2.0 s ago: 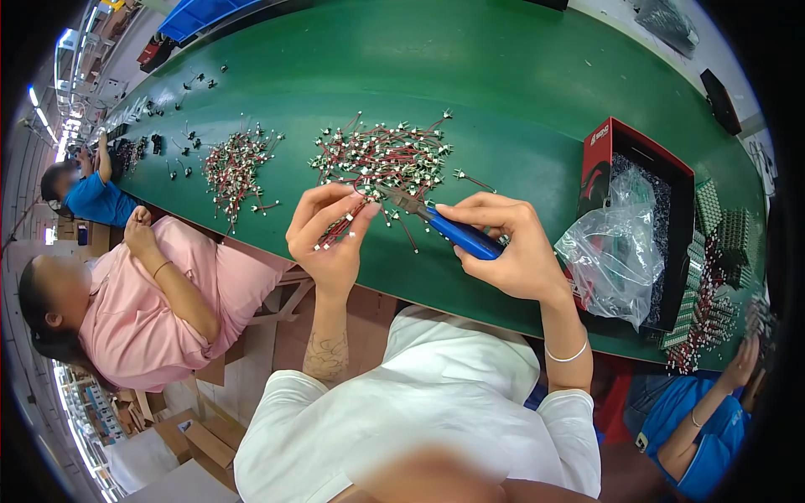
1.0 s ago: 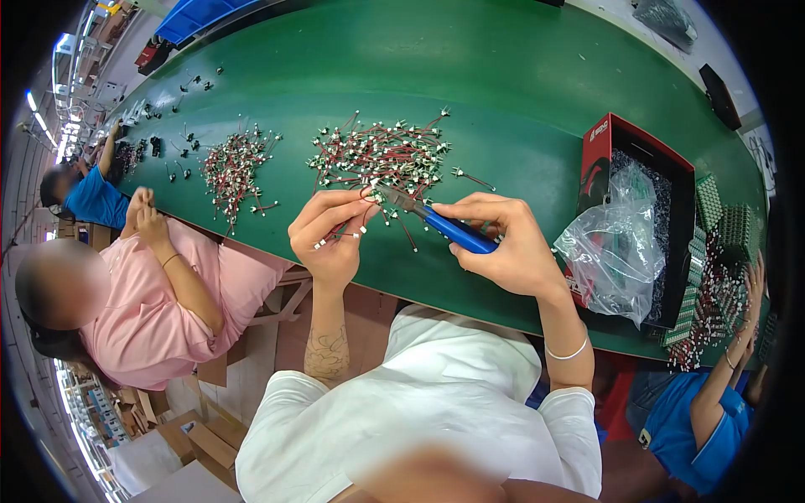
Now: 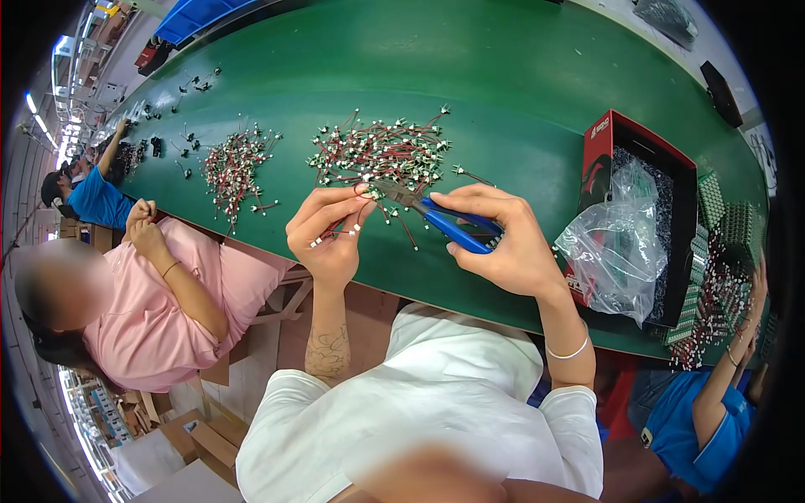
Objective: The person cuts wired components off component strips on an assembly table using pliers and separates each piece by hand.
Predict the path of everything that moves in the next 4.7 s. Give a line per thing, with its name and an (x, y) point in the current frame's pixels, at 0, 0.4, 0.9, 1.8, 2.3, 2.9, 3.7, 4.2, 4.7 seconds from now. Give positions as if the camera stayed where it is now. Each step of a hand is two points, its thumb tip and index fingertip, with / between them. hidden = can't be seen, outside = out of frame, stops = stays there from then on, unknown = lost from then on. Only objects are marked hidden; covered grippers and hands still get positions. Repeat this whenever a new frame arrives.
blue-handled cutting pliers: (430, 210) (430, 211) (438, 202) (431, 227) (428, 217) (432, 225) (426, 215) (431, 232) (437, 206)
strip of red-wired components: (348, 211) (349, 210) (339, 196) (340, 215) (348, 217) (350, 219) (350, 210) (344, 218) (330, 209)
left hand: (367, 207)/(365, 197) (366, 206)/(366, 196) (367, 196)/(355, 186) (370, 213)/(354, 202) (375, 206)/(365, 199) (376, 215)/(367, 207) (373, 204)/(361, 194) (371, 216)/(356, 207) (346, 192)/(343, 189)
right hand: (459, 245)/(437, 201) (465, 248)/(434, 206) (460, 249)/(436, 207) (463, 263)/(433, 229) (459, 256)/(430, 210) (465, 258)/(434, 218) (461, 247)/(434, 202) (459, 261)/(430, 224) (452, 251)/(432, 207)

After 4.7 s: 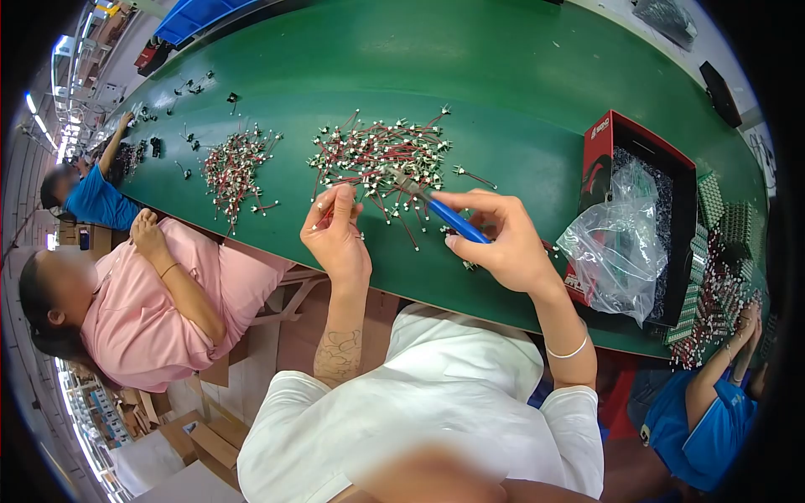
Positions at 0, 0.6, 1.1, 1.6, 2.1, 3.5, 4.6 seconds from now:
blue-handled cutting pliers: (438, 205) (421, 214) (422, 221) (433, 196) (421, 211) (429, 224) (453, 180)
strip of red-wired components: (331, 207) (346, 207) (339, 203) (333, 200) (346, 208) (349, 203) (341, 184)
left hand: (347, 191)/(344, 188) (366, 206)/(357, 196) (351, 202)/(347, 194) (349, 193)/(341, 183) (370, 208)/(357, 199) (371, 201)/(358, 194) (360, 184)/(352, 173)
right hand: (452, 249)/(433, 206) (451, 252)/(425, 206) (452, 266)/(421, 222) (458, 236)/(442, 183) (451, 248)/(428, 203) (461, 261)/(433, 212) (471, 227)/(458, 176)

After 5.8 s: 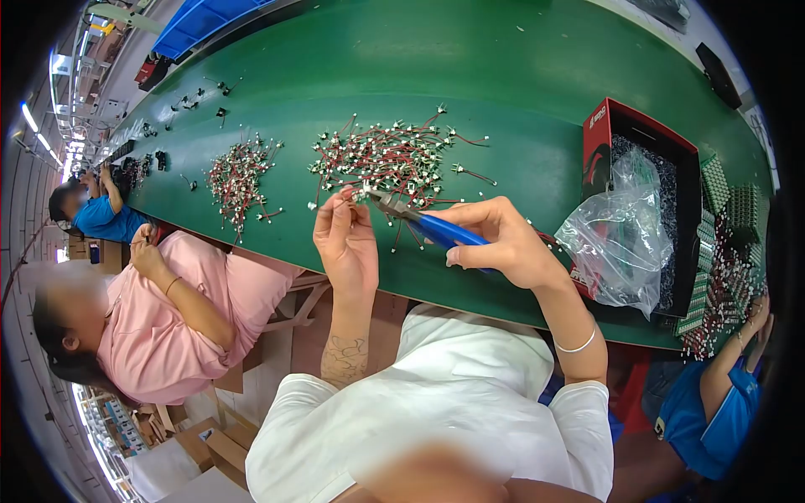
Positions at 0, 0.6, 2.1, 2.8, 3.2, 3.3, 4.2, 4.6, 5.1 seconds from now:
blue-handled cutting pliers: (423, 221) (420, 230) (429, 208) (431, 226) (424, 233) (430, 232) (434, 216) (462, 172) (439, 181)
left hand: (349, 212)/(337, 202) (350, 205)/(361, 204) (374, 201)/(362, 182) (366, 212)/(354, 196) (353, 208)/(349, 199) (354, 200)/(350, 189) (340, 191)/(356, 180) (368, 180)/(359, 138) (571, 436)/(602, 434)
right hand: (452, 260)/(421, 226) (451, 264)/(418, 226) (463, 246)/(439, 200) (467, 258)/(432, 217) (458, 263)/(428, 226) (460, 259)/(432, 222) (458, 265)/(434, 232) (471, 212)/(473, 163) (451, 216)/(451, 169)

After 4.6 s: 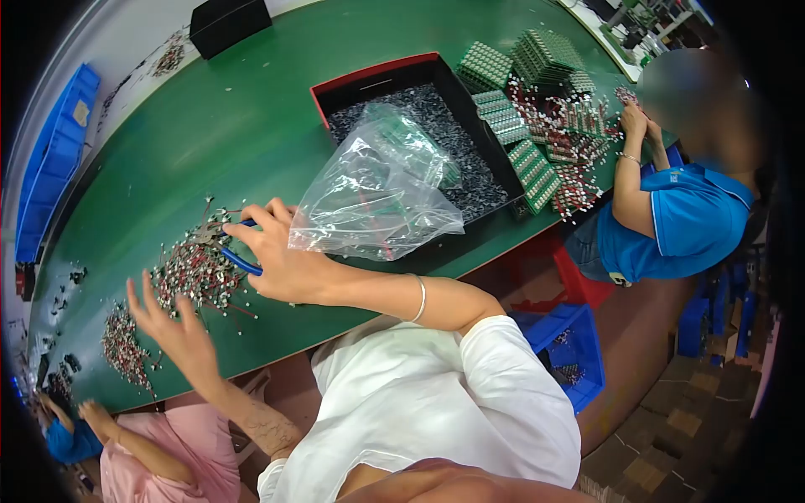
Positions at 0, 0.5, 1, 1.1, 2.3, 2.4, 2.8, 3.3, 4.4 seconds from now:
blue-handled cutting pliers: (229, 244) (220, 261) (218, 260) (219, 260) (213, 268) (212, 268) (213, 276) (213, 280) hidden
left hand: (176, 296)/(152, 270) (412, 397)/(441, 377) (451, 407)/(474, 378) (446, 401)/(466, 367) (272, 393)/(243, 382) (275, 390)/(246, 377) (281, 376)/(254, 362) (291, 364)/(267, 349) (288, 351)/(267, 333)
right hand: (257, 268)/(232, 231) (249, 280)/(220, 247) (246, 276)/(219, 246) (243, 279)/(219, 248) (242, 279)/(218, 253) (241, 282)/(216, 255) (240, 289)/(217, 263) (235, 285)/(219, 267) (245, 297)/(226, 274)

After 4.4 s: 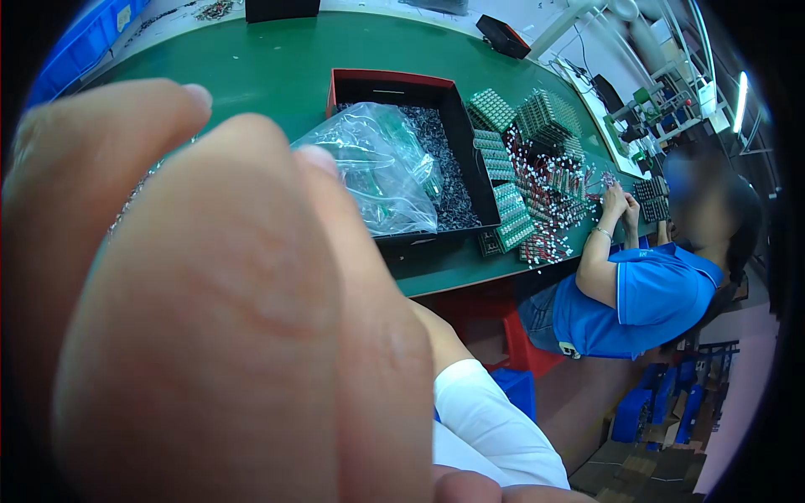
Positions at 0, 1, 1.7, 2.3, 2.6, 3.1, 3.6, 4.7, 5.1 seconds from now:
blue-handled cutting pliers: hidden hidden (195, 252) (207, 199) (215, 170) (233, 122) (231, 121) (199, 146) (164, 202)
strip of red-wired components: (282, 225) (282, 225) (282, 225) (282, 225) (282, 225) (282, 225) (223, 220) (128, 211) (109, 232)
left hand: (214, 307)/(199, 278) (128, 237)/(126, 199) (182, 211)/(193, 174) (190, 240)/(203, 206) (185, 248)/(200, 210) (203, 271)/(193, 248) (210, 251)/(204, 225) (110, 215)/(116, 215) (89, 237)/(99, 239)

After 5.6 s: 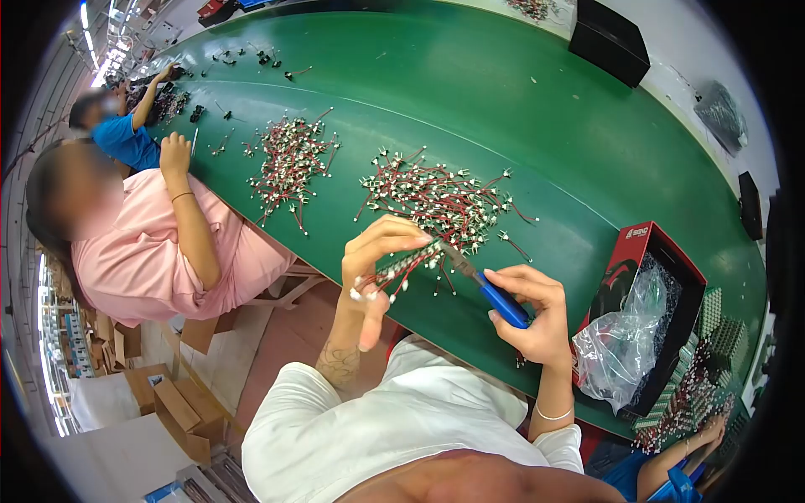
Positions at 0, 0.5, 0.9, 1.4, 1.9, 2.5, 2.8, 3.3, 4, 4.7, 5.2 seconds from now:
blue-handled cutting pliers: (487, 288) (485, 284) (476, 279) (479, 273) (474, 293) (474, 276) (476, 283) (503, 253) (477, 276) (497, 276) (475, 277)
strip of red-wired components: (405, 262) (404, 254) (403, 251) (410, 257) (396, 258) (400, 259) (405, 263) (390, 243) (398, 259) (385, 242) (405, 262)
left hand: (413, 301)/(425, 231) (436, 256)/(430, 242) (436, 249)/(428, 241) (434, 251)/(426, 245) (432, 268)/(423, 259) (432, 252)/(424, 240) (434, 261)/(427, 253) (428, 237)/(421, 225) (439, 258)/(431, 248) (419, 237)/(413, 227) (438, 256)/(432, 246)
right hand: (496, 318)/(486, 274) (493, 317)/(482, 276) (486, 315)/(478, 278) (492, 311)/(492, 258) (487, 333)/(474, 289) (487, 313)/(486, 261) (488, 323)/(482, 273) (504, 298)/(512, 247) (489, 314)/(483, 265) (497, 314)/(496, 268) (486, 316)/(483, 267)

